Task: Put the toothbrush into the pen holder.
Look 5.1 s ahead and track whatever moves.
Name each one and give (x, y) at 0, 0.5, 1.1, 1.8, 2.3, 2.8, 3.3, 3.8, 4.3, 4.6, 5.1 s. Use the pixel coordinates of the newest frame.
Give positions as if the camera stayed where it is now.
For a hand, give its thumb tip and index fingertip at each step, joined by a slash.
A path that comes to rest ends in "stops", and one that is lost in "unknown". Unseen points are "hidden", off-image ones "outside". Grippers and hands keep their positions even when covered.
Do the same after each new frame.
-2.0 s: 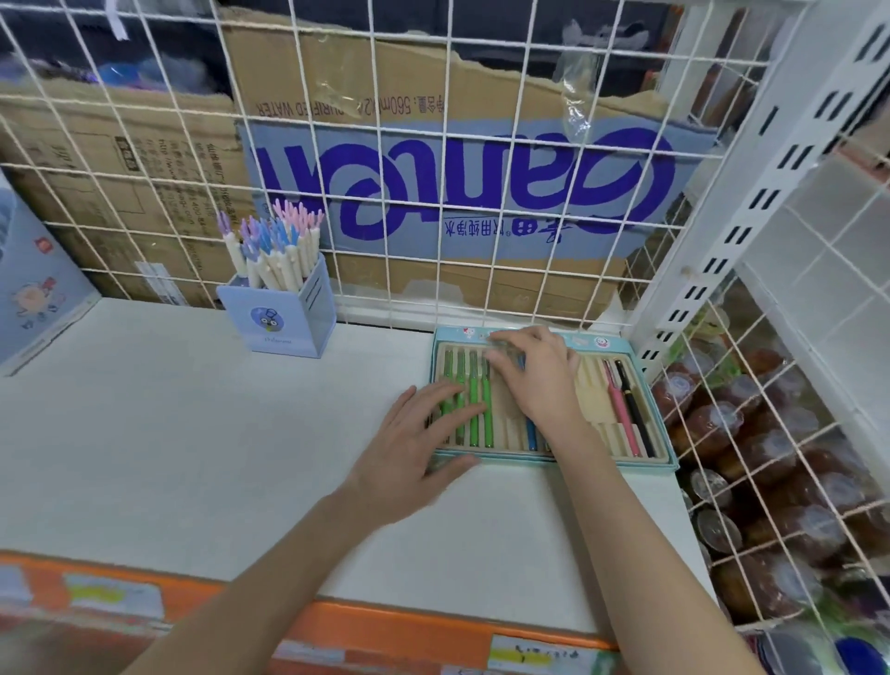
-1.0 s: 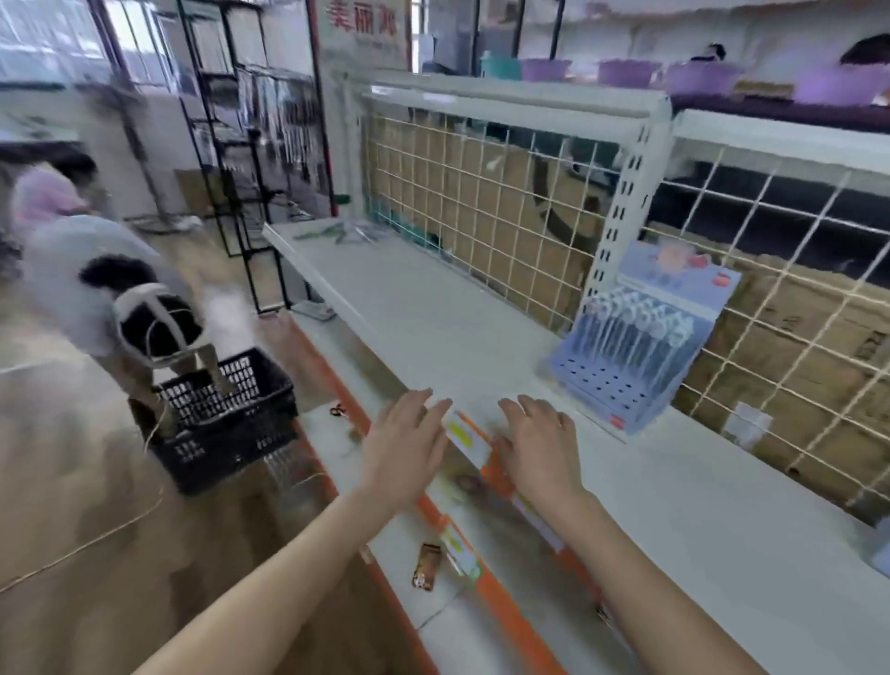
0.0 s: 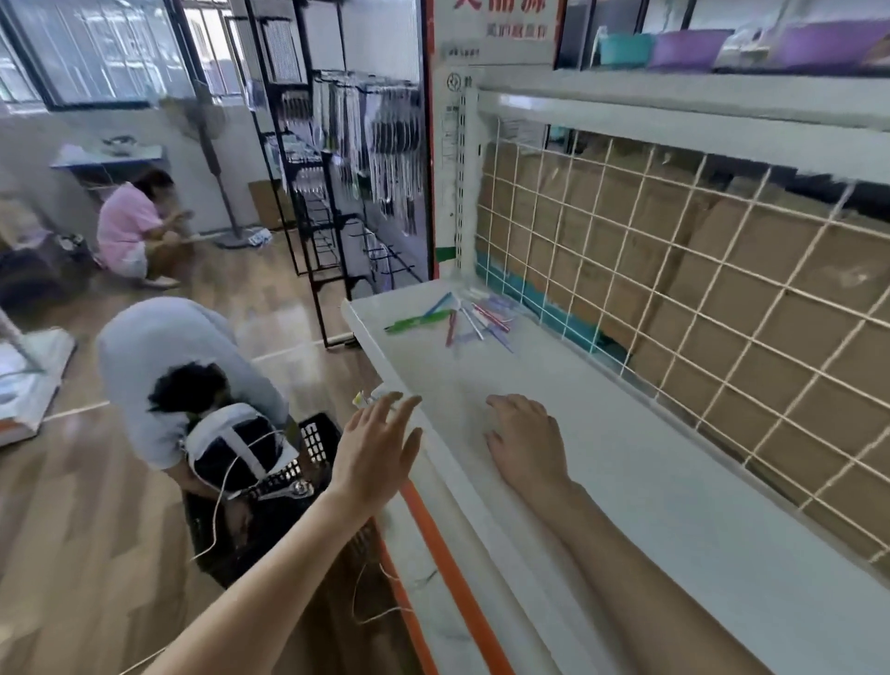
green pen: (420, 322) (420, 322) (427, 321) (467, 324) (548, 410) (654, 494) outside outside hidden hidden hidden
pink pen: (451, 328) (451, 328) (457, 326) (490, 340) (582, 441) (706, 546) outside hidden hidden hidden hidden
left hand: (416, 431)/(414, 402) (396, 331)/(400, 318) (404, 331)/(401, 329) (444, 343)/(444, 338) (535, 437)/(542, 421) (636, 538)/(648, 509) outside unknown
right hand: (495, 423)/(487, 396) (457, 336)/(454, 331) (456, 329)/(458, 324) (485, 338)/(485, 332) (582, 440)/(577, 425) (708, 548)/(702, 520) outside unknown

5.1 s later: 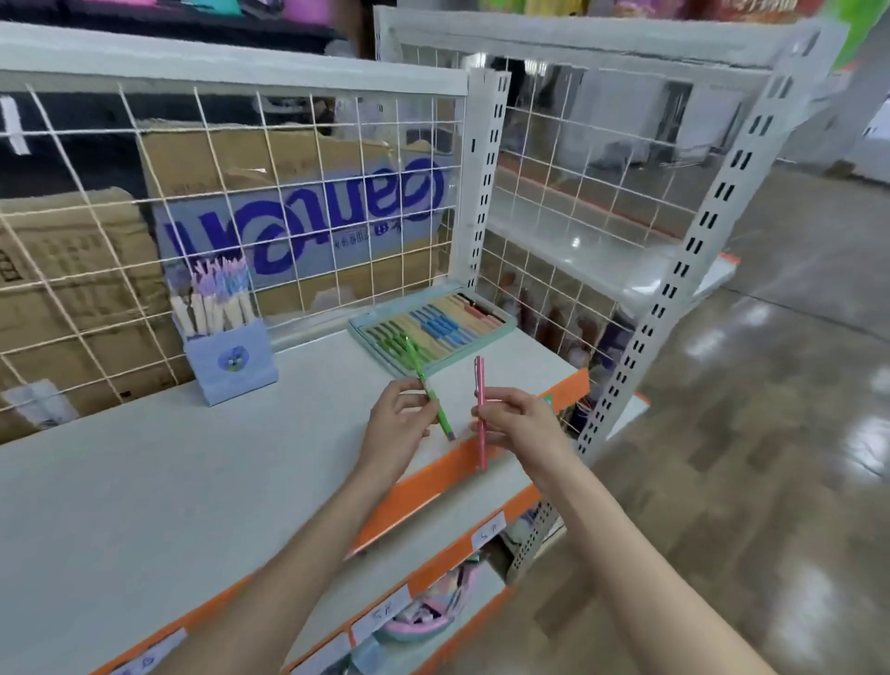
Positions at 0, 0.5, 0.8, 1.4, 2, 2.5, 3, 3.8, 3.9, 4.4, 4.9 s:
green pen: (428, 388) (455, 330) (447, 311) (433, 310) stops
pink pen: (481, 412) (490, 309) (479, 292) (475, 305) (471, 313) (474, 311) (474, 307) (474, 314) stops
left hand: (436, 402)/(430, 387) (458, 344)/(453, 329) (447, 327)/(447, 311) (441, 322)/(433, 309) stops
right hand: (480, 413)/(476, 397) (491, 313)/(484, 305) (478, 298)/(472, 292) (471, 308)/(460, 301) (456, 299)/(443, 290) (450, 312)/(448, 293) (456, 302)/(450, 289) (449, 301)/(447, 296) (449, 302)/(445, 298) (450, 305)/(447, 298) (457, 296)/(448, 298)

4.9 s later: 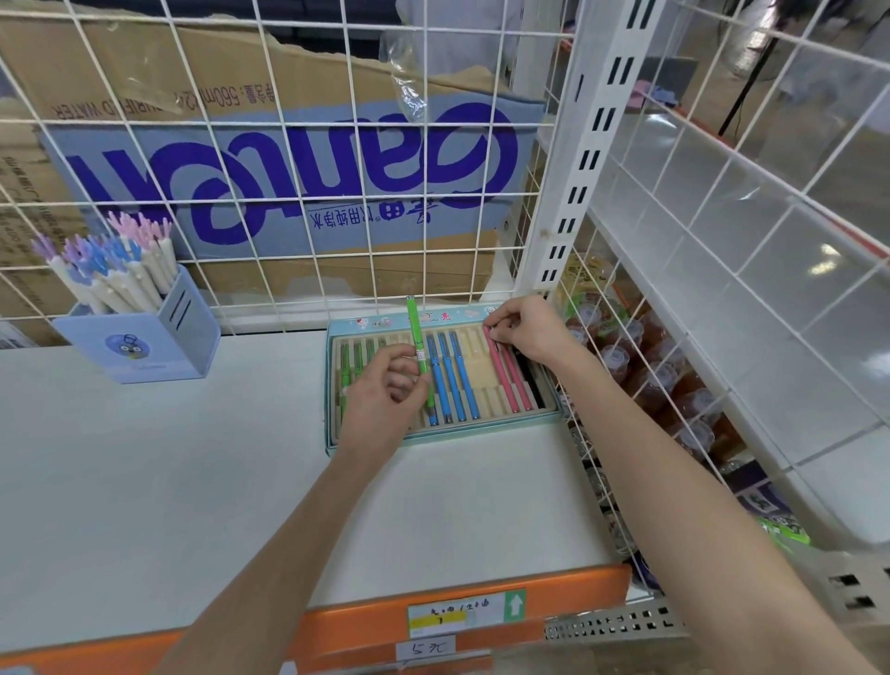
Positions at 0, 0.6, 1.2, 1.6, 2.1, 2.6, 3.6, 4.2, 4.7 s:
green pen: (421, 352) (421, 353) (420, 354) (420, 353) (419, 355) (409, 343) (392, 383) stops
left hand: (426, 375)/(419, 351) (426, 375)/(419, 351) (427, 375)/(419, 351) (426, 375)/(417, 351) (426, 376)/(417, 352) (422, 372)/(402, 340) (414, 433)/(400, 398) (414, 433)/(400, 400) (413, 433)/(402, 405)
right hand: (501, 328)/(488, 326) (488, 332)/(485, 328) (489, 333)/(484, 327) (485, 333)/(484, 328) (461, 316)/(459, 303) (392, 314)/(398, 293) (389, 337)/(389, 336) stops

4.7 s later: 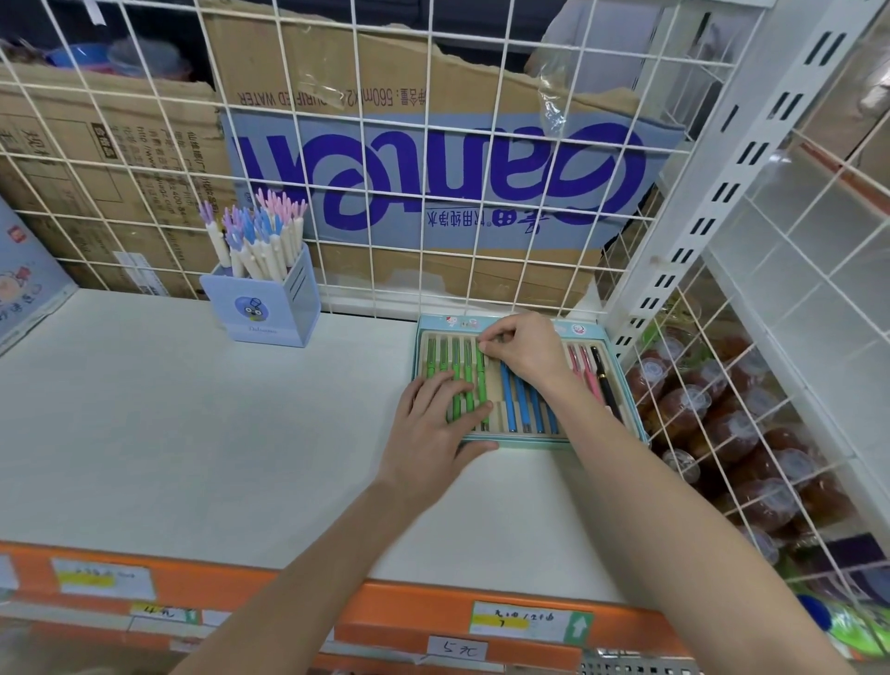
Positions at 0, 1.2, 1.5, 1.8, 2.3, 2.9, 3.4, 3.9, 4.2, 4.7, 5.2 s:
left hand: (493, 435)/(482, 407) (492, 432)/(476, 406) (492, 431)/(474, 411) (495, 430)/(481, 402) (202, 405)/(204, 381) outside outside outside outside outside outside
right hand: (475, 342)/(474, 340) (469, 348)/(474, 343) (468, 350)/(473, 343) (471, 344)/(472, 342) (260, 368)/(251, 323) outside outside outside outside outside outside

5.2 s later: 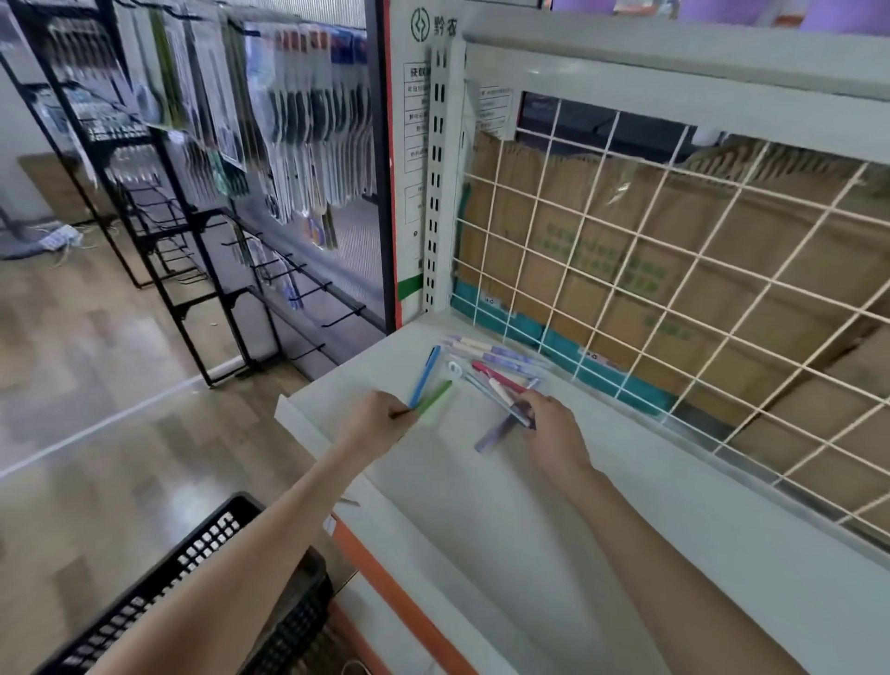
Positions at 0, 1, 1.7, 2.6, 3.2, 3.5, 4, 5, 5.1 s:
green pen: (424, 404) outside outside hidden hidden hidden hidden hidden hidden
purple and white pen: (512, 404) outside outside hidden hidden hidden hidden hidden hidden
left hand: (410, 413)/(407, 426) outside outside unknown
right hand: (523, 419)/(516, 398) outside outside unknown

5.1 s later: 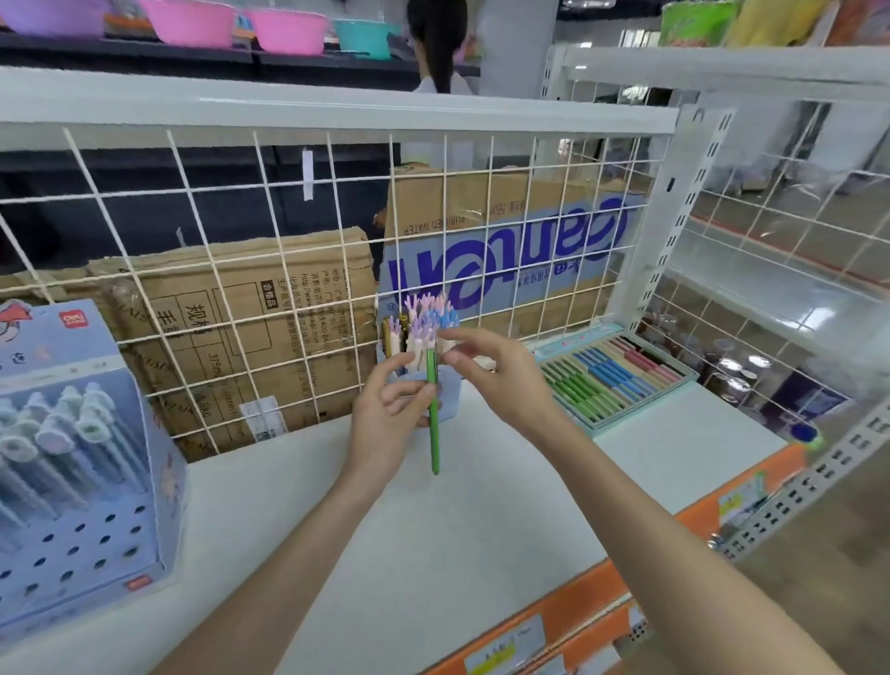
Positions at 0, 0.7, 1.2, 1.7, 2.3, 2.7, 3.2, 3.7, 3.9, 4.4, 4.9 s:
green pen: (434, 409) (631, 371) (620, 364) (598, 381) (602, 380) (603, 380) (602, 382) (610, 378) (610, 378) hidden hidden
left hand: (433, 389)/(416, 355) (615, 412)/(593, 386) (636, 401)/(607, 384) (629, 406)/(606, 393) (628, 408)/(605, 395) (630, 405)/(604, 395) (628, 406)/(604, 394) (599, 384)/(587, 367) (520, 423)/(505, 399) outside unknown
right hand: (448, 354)/(437, 335) (620, 332)/(618, 328) (597, 331)/(599, 327) (568, 350)/(563, 348) (569, 353)/(565, 352) (570, 355)/(565, 353) (565, 357)/(564, 354) (583, 329)/(571, 321) (536, 395)/(521, 379) outside unknown

